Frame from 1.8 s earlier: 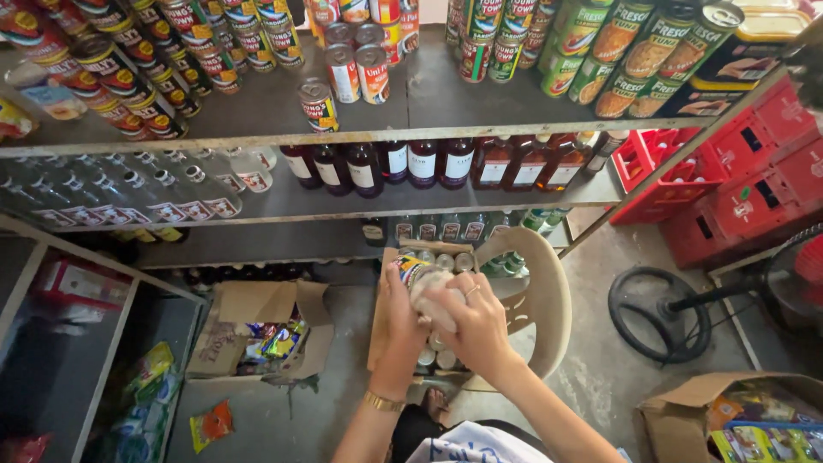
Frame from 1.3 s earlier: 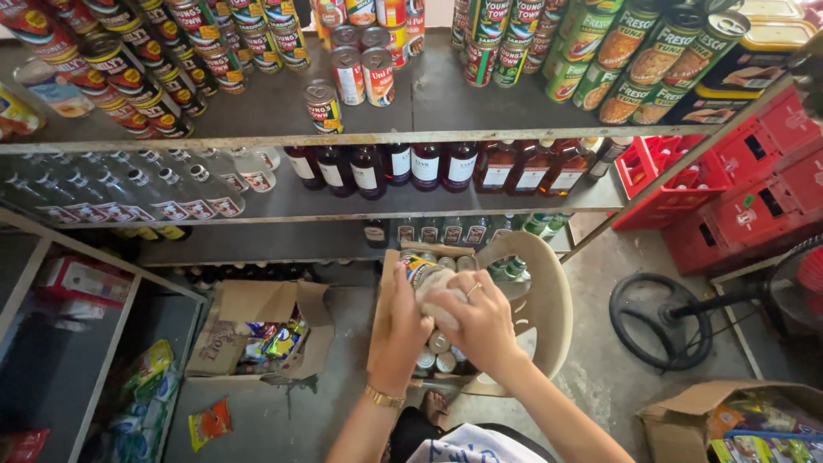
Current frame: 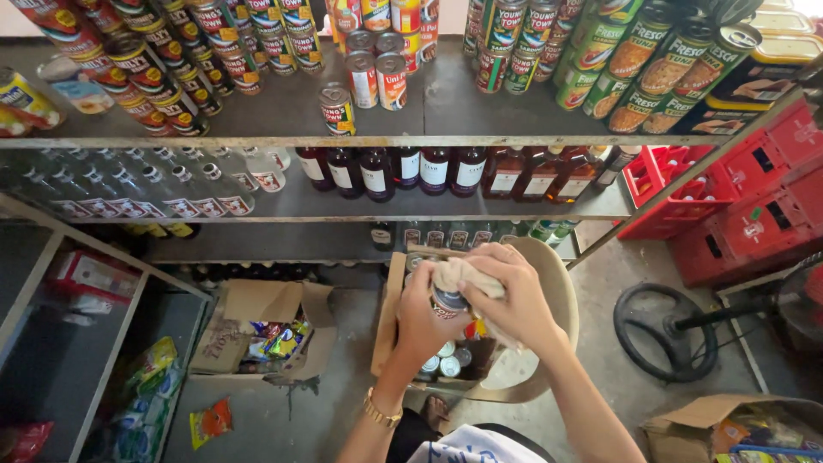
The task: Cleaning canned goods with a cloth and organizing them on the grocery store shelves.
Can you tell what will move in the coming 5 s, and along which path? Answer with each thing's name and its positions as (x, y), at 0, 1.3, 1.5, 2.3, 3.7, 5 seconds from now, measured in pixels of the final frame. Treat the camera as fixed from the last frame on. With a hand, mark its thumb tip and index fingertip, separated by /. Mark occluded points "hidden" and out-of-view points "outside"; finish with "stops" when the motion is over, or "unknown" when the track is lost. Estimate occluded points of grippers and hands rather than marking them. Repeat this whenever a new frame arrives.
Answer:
beige cleaning cloth: (468, 280) (497, 284) (460, 278) (450, 277) (454, 294) (459, 295)
Young's Town can with yellow label: (447, 300) (442, 303) (435, 304) hidden hidden (415, 285)
left hand: (474, 309)/(443, 274) (448, 287)/(443, 281) (429, 272)/(437, 263) (418, 275)/(434, 272) (417, 280)/(431, 272) (393, 267)/(414, 261)
right hand: (465, 291)/(464, 265) (490, 274)/(486, 267) (463, 285)/(466, 254) (448, 302)/(449, 266) (450, 315)/(459, 276) (459, 328)/(446, 304)

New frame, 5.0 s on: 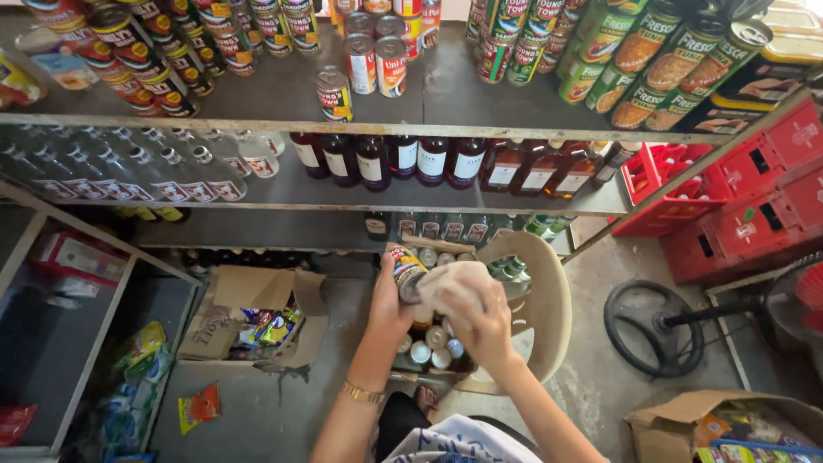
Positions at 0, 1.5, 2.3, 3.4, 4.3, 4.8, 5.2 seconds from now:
beige cleaning cloth: (451, 286) (457, 283) (462, 284) (423, 294) (410, 294) hidden hidden
Young's Town can with yellow label: (408, 274) (428, 290) (438, 294) (400, 292) (380, 242) (333, 42) (303, 10)
left hand: (386, 255)/(406, 250) (452, 308)/(430, 273) (452, 309)/(438, 275) (408, 285)/(402, 283) (388, 244)/(374, 234) (300, 63)/(287, 37) (304, 60)/(273, 29)
right hand: (450, 319)/(438, 295) (456, 296)/(450, 271) (456, 296)/(446, 271) (428, 294)/(428, 264) (401, 266)/(397, 255) (327, 81)/(337, 48) (299, 46)/(307, 12)

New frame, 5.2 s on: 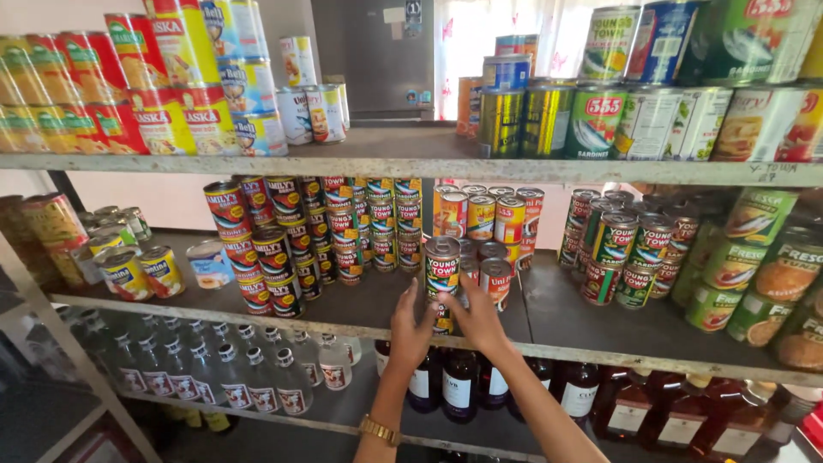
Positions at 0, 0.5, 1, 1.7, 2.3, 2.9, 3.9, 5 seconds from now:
Young's Town can with yellow label: (442, 268) (442, 270) (443, 270) (444, 277) (458, 300) stops
Young's Town can with green label: (615, 238) (615, 238) (615, 238) (615, 238) (615, 238) (629, 242) (613, 293) outside
Young's Town can with green label: (601, 282) (601, 282) (601, 282) (601, 282) (601, 282) (619, 284) (599, 342) (592, 352)
Young's Town can with green label: (653, 240) (653, 240) (653, 240) (653, 240) (653, 240) (675, 242) (658, 300) (645, 320)
Young's Town can with green label: (637, 286) (637, 286) (637, 286) (637, 286) (637, 286) (654, 288) (636, 349) (628, 362)
left hand: (434, 303)/(414, 279) (442, 311)/(421, 287) (443, 310)/(423, 288) (449, 319)/(427, 293) (615, 331)/(625, 312) (639, 269)/(602, 247) (616, 330)/(582, 299) outside/(556, 452)
right hand: (439, 295)/(447, 270) (441, 298)/(446, 279) (436, 300)/(449, 279) (438, 307)/(448, 287) (641, 311)/(647, 298) (645, 278)/(678, 258) (634, 338)/(664, 317) outside/(573, 447)

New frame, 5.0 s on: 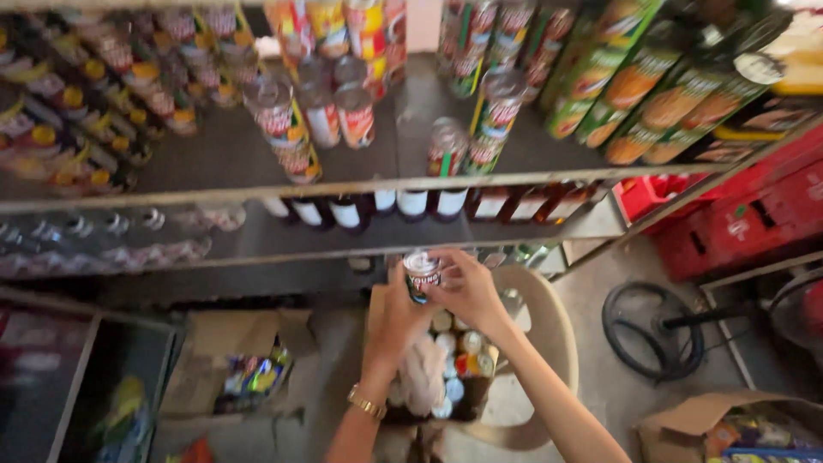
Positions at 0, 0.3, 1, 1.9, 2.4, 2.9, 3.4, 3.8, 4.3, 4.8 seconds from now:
beige cleaning cloth: (423, 373) (423, 373) (431, 337) (452, 436) (401, 444) outside outside outside outside outside
Young's Town can with green label: (422, 277) (407, 347) (412, 358) (421, 374) (412, 364) (415, 379) (427, 380) (427, 368) (414, 376) (410, 378)
left hand: (444, 293)/(420, 258) (421, 356)/(401, 337) (428, 363)/(401, 336) (438, 388)/(415, 358) (430, 385)/(409, 344) (444, 396)/(422, 358) (457, 402)/(420, 363) (406, 343)/(431, 345) (385, 358)/(400, 347) (380, 363)/(407, 352)
right hand: (426, 287)/(431, 254) (407, 352)/(408, 324) (449, 345)/(442, 312) (459, 401)/(441, 379) (437, 388)/(411, 333) (455, 414)/(414, 396) (492, 458)/(456, 427) outside/(466, 427) (461, 454)/(450, 414) outside/(426, 434)

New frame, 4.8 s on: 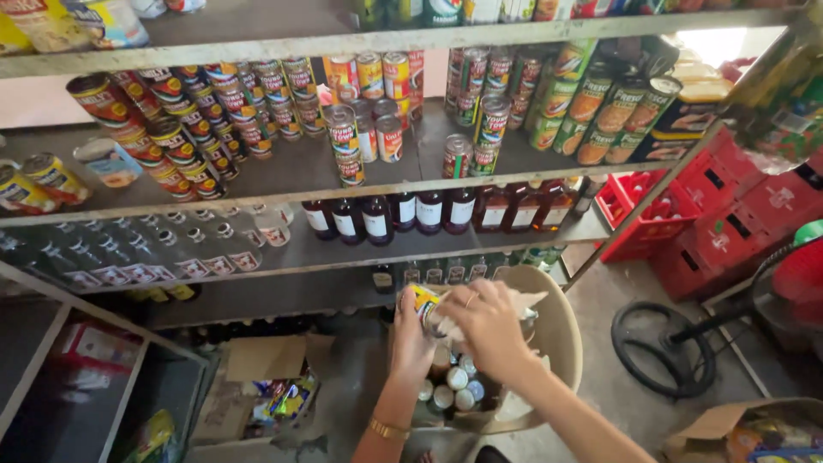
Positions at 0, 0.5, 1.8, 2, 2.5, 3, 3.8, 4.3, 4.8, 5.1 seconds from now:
beige cleaning cloth: (476, 313) (499, 296) (455, 314) (470, 307) (456, 301) (445, 312) (464, 295) (446, 318) (448, 345) (447, 340)
Young's Town can with green label: (426, 309) (432, 315) (436, 327) (446, 345) (436, 329) (437, 326) (440, 322) (425, 331) (424, 313) (422, 326)
left hand: (405, 291)/(423, 288) (412, 284)/(421, 282) (425, 317)/(424, 311) (426, 319)/(445, 321) (425, 309)/(442, 311) (413, 312)/(420, 301) (418, 309)/(428, 311) (423, 328)/(412, 295) (399, 308)/(416, 310) (397, 305)/(424, 302)
right hand: (460, 336)/(440, 310) (511, 293)/(517, 268) (437, 337)/(453, 290) (456, 304)/(452, 284) (436, 310)/(456, 274) (427, 324)/(454, 277) (454, 287)/(444, 290) (441, 328)/(431, 300) (444, 353)/(416, 356) (443, 317)/(436, 289)

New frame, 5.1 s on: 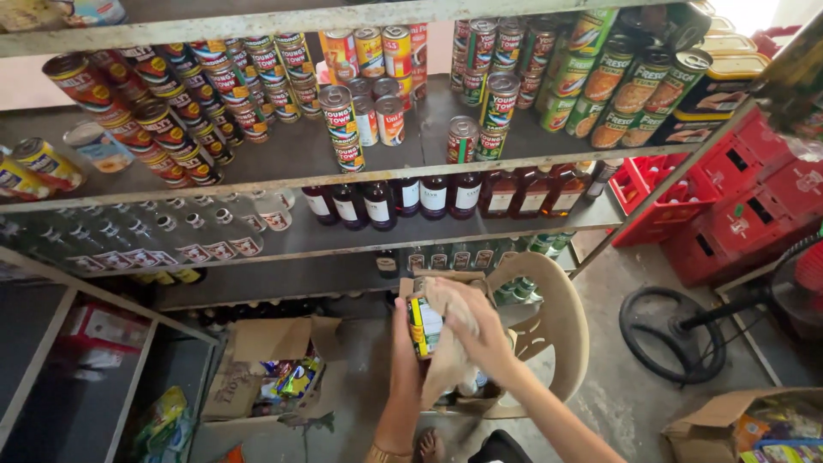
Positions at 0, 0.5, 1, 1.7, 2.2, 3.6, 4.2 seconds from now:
beige cleaning cloth: (450, 345) (461, 346) (481, 330) (472, 326) (463, 326) (452, 320) (451, 328)
Young's Town can with green label: (424, 325) (436, 335) (437, 331) (444, 338) (441, 337) (432, 326) (424, 336)
left hand: (398, 303)/(427, 300) (404, 314)/(431, 309) (455, 331)/(442, 319) (463, 343)/(442, 316) (457, 337)/(435, 316) (446, 348)/(416, 300) (441, 351)/(419, 311)
right hand: (447, 319)/(439, 289) (460, 322)/(453, 298) (486, 335)/(472, 307) (479, 353)/(464, 325) (470, 349)/(453, 326) (452, 349)/(440, 321) (440, 364)/(427, 352)

